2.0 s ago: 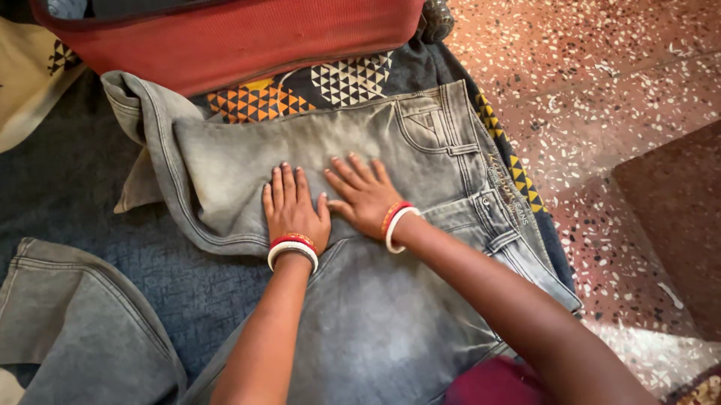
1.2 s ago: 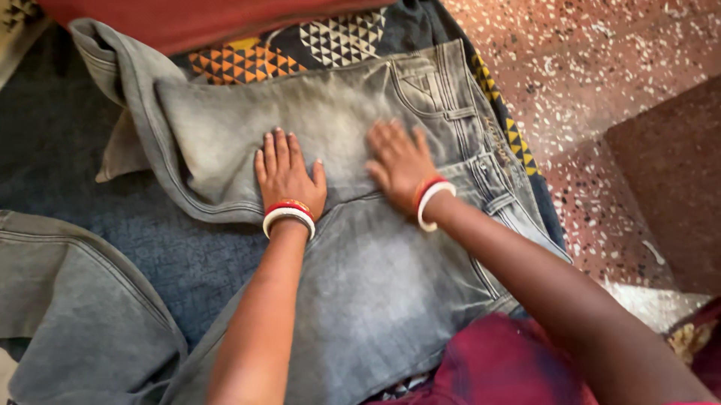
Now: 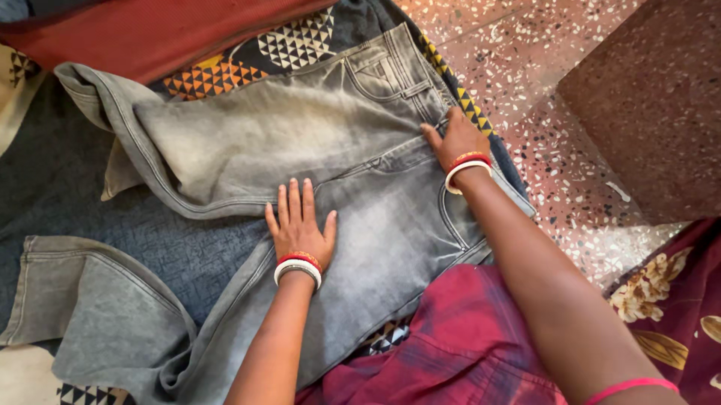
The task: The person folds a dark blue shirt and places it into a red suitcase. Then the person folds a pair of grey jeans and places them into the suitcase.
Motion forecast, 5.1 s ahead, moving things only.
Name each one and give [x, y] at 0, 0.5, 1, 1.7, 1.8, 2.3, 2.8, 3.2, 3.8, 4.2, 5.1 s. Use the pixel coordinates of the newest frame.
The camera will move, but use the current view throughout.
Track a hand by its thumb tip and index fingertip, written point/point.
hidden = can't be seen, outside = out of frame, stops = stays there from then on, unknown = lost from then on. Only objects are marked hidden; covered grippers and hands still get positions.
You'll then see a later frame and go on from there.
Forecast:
grey jeans: [327, 186] [319, 189] [313, 190] [313, 190] [313, 190] [313, 190] [316, 189] [319, 190] [326, 183] [326, 181] [339, 172]
left hand: [333, 212]/[305, 178] [332, 215]/[303, 181] [332, 218]/[300, 184] [301, 283]/[282, 248] [287, 297]/[265, 263] [222, 302]/[214, 276] [180, 325]/[194, 293] [35, 348]/[21, 339] [190, 319]/[166, 296] [175, 322]/[161, 320] [307, 270]/[282, 240]
right hand: [424, 127]/[453, 116] [437, 118]/[455, 115] [363, 192]/[366, 147] [293, 262]/[308, 222] [303, 271]/[318, 232] [300, 284]/[320, 245] [270, 325]/[270, 280] [271, 324]/[272, 280] [260, 334]/[255, 290] [259, 336]/[252, 292] [321, 257]/[323, 222]

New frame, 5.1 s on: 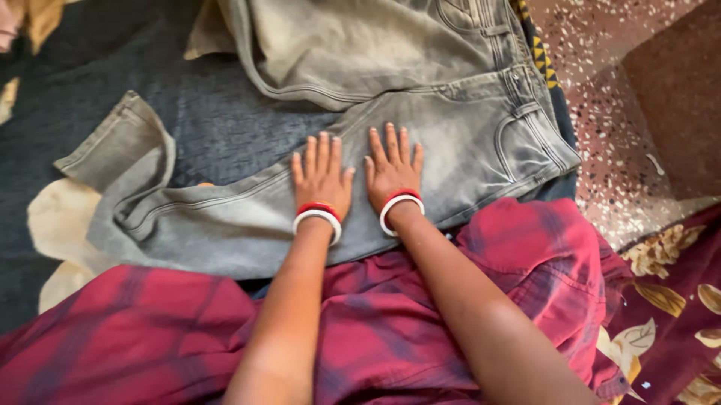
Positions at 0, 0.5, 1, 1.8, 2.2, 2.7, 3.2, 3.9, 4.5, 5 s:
grey jeans: [383, 101] [383, 101] [372, 106] [376, 111] [376, 111] [376, 111] [376, 111] [376, 111] [376, 114] [378, 101]
left hand: [352, 171]/[335, 139] [377, 152]/[362, 115] [437, 89]/[428, 53] [444, 90]/[431, 58] [445, 87]/[433, 54] [442, 87]/[430, 54] [459, 46]/[444, 11] [352, 61]/[329, 31] stops
right hand: [368, 162]/[375, 131] [446, 112]/[467, 87] [506, 69]/[516, 59] [463, 72]/[477, 39] [511, 56]/[528, 34] [477, 54]/[490, 26] [480, 52]/[494, 25] [477, 50]/[490, 22] outside [393, 58]/[399, 29]

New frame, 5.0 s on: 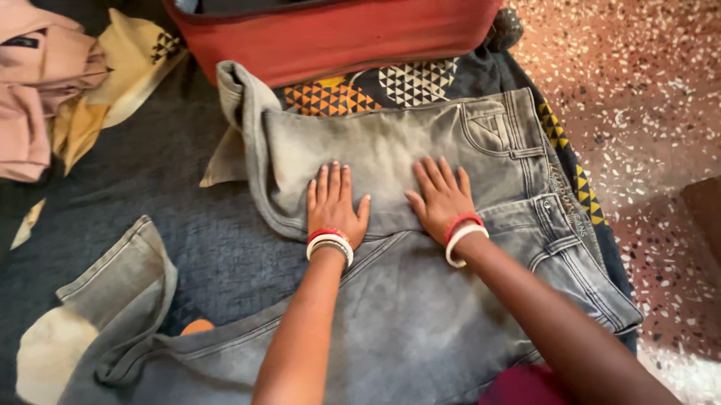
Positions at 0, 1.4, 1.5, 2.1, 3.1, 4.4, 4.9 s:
grey jeans: [394, 236] [387, 294] [378, 291] [378, 294] [390, 304] [399, 281] [399, 245]
left hand: [367, 197]/[344, 164] [118, 363]/[123, 331] [105, 357]/[103, 326] [129, 332]/[122, 318] outside/[154, 378] outside [257, 354]/[247, 322]
right hand: [412, 190]/[421, 158] [251, 396]/[258, 345] [215, 395]/[214, 344] [175, 386]/[180, 354] outside/[234, 392] outside [297, 398]/[298, 347]

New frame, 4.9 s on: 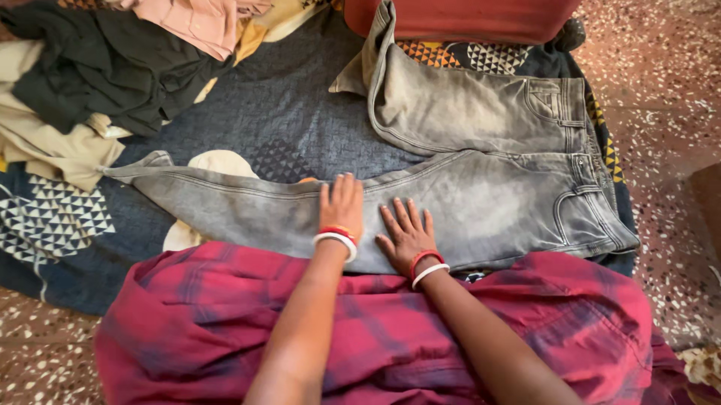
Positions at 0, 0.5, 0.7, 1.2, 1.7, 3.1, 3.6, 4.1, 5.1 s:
grey jeans: [462, 155] [462, 155] [462, 155] [462, 155] [462, 155] [432, 161] [458, 153] [440, 156] [425, 157]
left hand: [358, 200]/[358, 176] [320, 176]/[318, 170] [389, 209]/[383, 182] [329, 200]/[306, 177] [356, 204]/[342, 176] [347, 171]/[329, 145] [354, 126]/[361, 138] [364, 89]/[352, 91] [305, 89]/[299, 78]
right hand: [378, 236]/[383, 204] [378, 233]/[384, 203] [383, 227]/[387, 199] [384, 222]/[391, 195] [384, 221]/[393, 193] [376, 63]/[383, 40] [412, 182]/[408, 163] [429, 126]/[439, 110] [427, 126]/[436, 110]

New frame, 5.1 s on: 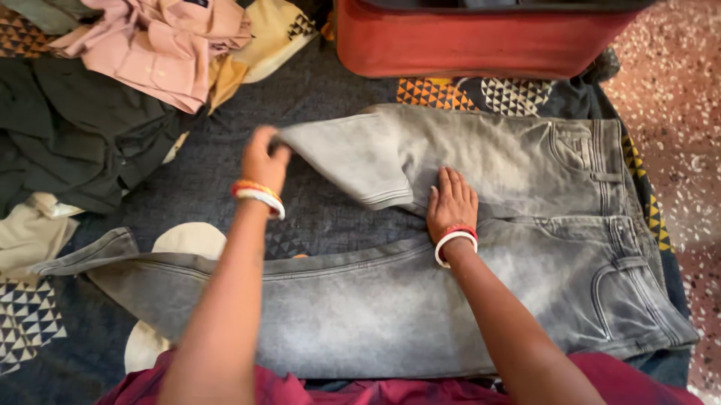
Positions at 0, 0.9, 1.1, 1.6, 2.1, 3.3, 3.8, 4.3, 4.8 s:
grey jeans: [434, 231] [437, 223] [437, 223] [432, 229] [443, 237] [466, 232] [457, 229] stops
left hand: [286, 148]/[279, 134] [303, 165]/[312, 157] [293, 168]/[298, 169] [271, 184]/[264, 167] [236, 184]/[241, 171] [276, 131]/[271, 119] [393, 156]/[385, 133] [393, 162]/[384, 138] [440, 162]/[426, 134]
right hand: [435, 191]/[445, 169] [430, 189]/[441, 169] [430, 189]/[439, 168] [424, 190]/[437, 167] [388, 184]/[396, 154] [391, 176]/[392, 152] [401, 170]/[411, 145] [480, 166]/[491, 142] [515, 174]/[524, 150]

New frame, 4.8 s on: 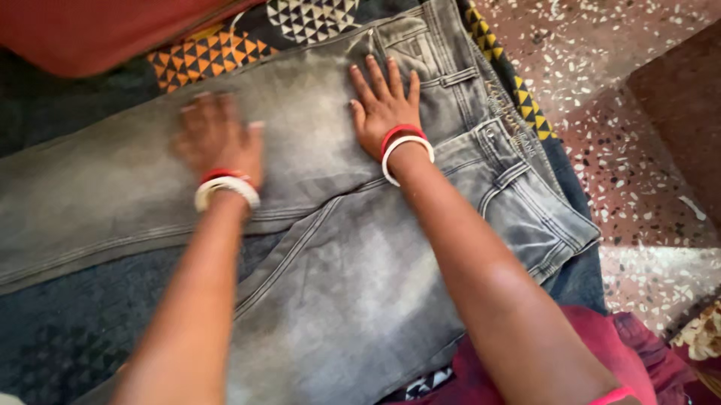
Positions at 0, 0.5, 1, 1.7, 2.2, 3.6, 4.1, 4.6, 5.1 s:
grey jeans: [315, 214] [315, 214] [315, 214] [315, 214] [315, 214] [315, 214] [313, 189] [312, 190] [284, 229]
left hand: [258, 127]/[222, 94] [345, 109]/[324, 71] [341, 105]/[314, 66] [337, 103]/[311, 67] [326, 120]/[304, 80] [300, 129]/[271, 90] [293, 129]/[260, 87] [263, 147]/[238, 110] [205, 209]/[197, 206]
right hand: [354, 103]/[354, 65] [377, 96]/[372, 61] [467, 51]/[489, 29] [453, 45]/[479, 19] [407, 93]/[407, 54] [403, 78]/[409, 30] [367, 31]/[370, 3] [405, 112]/[398, 106] [454, 169]/[432, 160]

